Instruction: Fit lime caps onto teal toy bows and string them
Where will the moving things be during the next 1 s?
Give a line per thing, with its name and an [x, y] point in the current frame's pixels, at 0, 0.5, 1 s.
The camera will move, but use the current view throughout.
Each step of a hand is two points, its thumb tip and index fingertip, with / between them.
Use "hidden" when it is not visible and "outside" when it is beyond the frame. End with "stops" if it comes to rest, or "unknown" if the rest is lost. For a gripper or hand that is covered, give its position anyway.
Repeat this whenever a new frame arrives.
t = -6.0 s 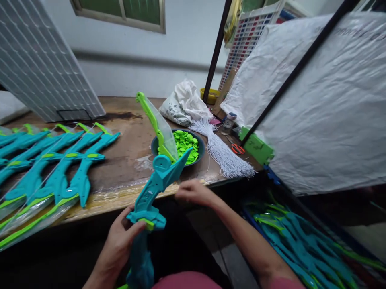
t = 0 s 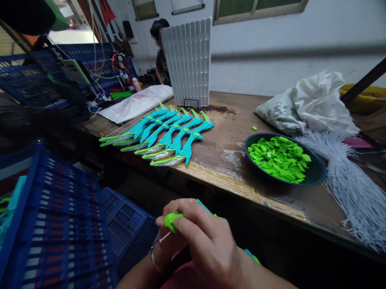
teal and lime toy bow: [211, 229] [203, 251] [228, 255]
right hand: [178, 233]/[164, 220] [205, 201]/[199, 199] [218, 198]/[212, 198]

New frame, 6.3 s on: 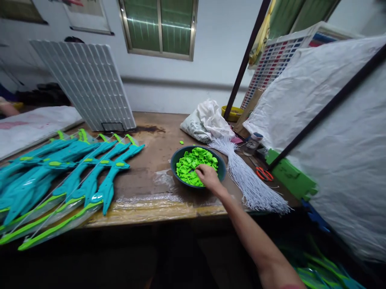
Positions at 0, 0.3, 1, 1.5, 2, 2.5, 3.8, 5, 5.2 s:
teal and lime toy bow: hidden [68, 162] [146, 197] [150, 203] [156, 210] [160, 212] hidden [118, 216] [117, 221]
small lime cap: hidden hidden hidden [165, 200] [161, 210] [165, 212] hidden hidden hidden
right hand: [194, 174]/[196, 172] [193, 165]/[196, 162] [193, 161]/[196, 159] [174, 199]/[168, 194] [172, 213]/[164, 208] [168, 219]/[169, 202] [190, 166]/[192, 162] [131, 222]/[126, 224] [131, 222]/[121, 223]

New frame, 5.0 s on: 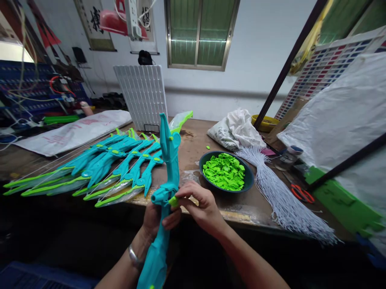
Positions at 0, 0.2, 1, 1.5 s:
teal and lime toy bow: [165, 195] [164, 198] [167, 195] [172, 201]
right hand: [178, 200]/[175, 200] [177, 200]/[170, 199] [179, 200]/[174, 195] [170, 216]/[181, 211]

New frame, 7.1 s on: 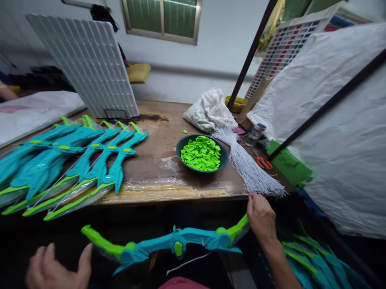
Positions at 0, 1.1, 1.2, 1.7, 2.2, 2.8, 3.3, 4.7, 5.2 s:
teal and lime toy bow: [178, 241] outside outside outside outside outside outside outside [160, 288]
white bowstring: [190, 262] outside outside [148, 286] [164, 273] [190, 243] [195, 238] [178, 241] [190, 240]
left hand: [93, 240]/[69, 240] outside outside outside/[86, 283] unknown
right hand: [250, 196]/[247, 199] outside outside outside outside/[57, 282] [125, 204]/[121, 212] [107, 245]/[109, 246] [121, 234]/[115, 244] [124, 230]/[119, 243]

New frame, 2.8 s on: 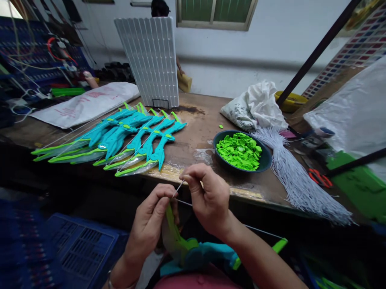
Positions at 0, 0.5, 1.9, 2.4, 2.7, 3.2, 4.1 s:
teal and lime toy bow: [202, 253] [204, 256] [188, 253] [202, 253] [188, 245] [197, 250] [212, 256]
white bowstring: [244, 226] [244, 224] [224, 222] [234, 225] [235, 225] [232, 223] [257, 231]
left hand: [167, 199]/[173, 199] [173, 202]/[174, 207] [170, 198]/[171, 206] [173, 201]/[172, 207] [173, 200]/[171, 209] [172, 198]/[172, 208] [173, 202]/[172, 212]
right hand: [190, 175]/[188, 180] [172, 203]/[172, 204] [174, 200]/[170, 206] [177, 198]/[173, 206] [177, 199]/[173, 205] [180, 201]/[176, 204] [195, 218]/[194, 220]

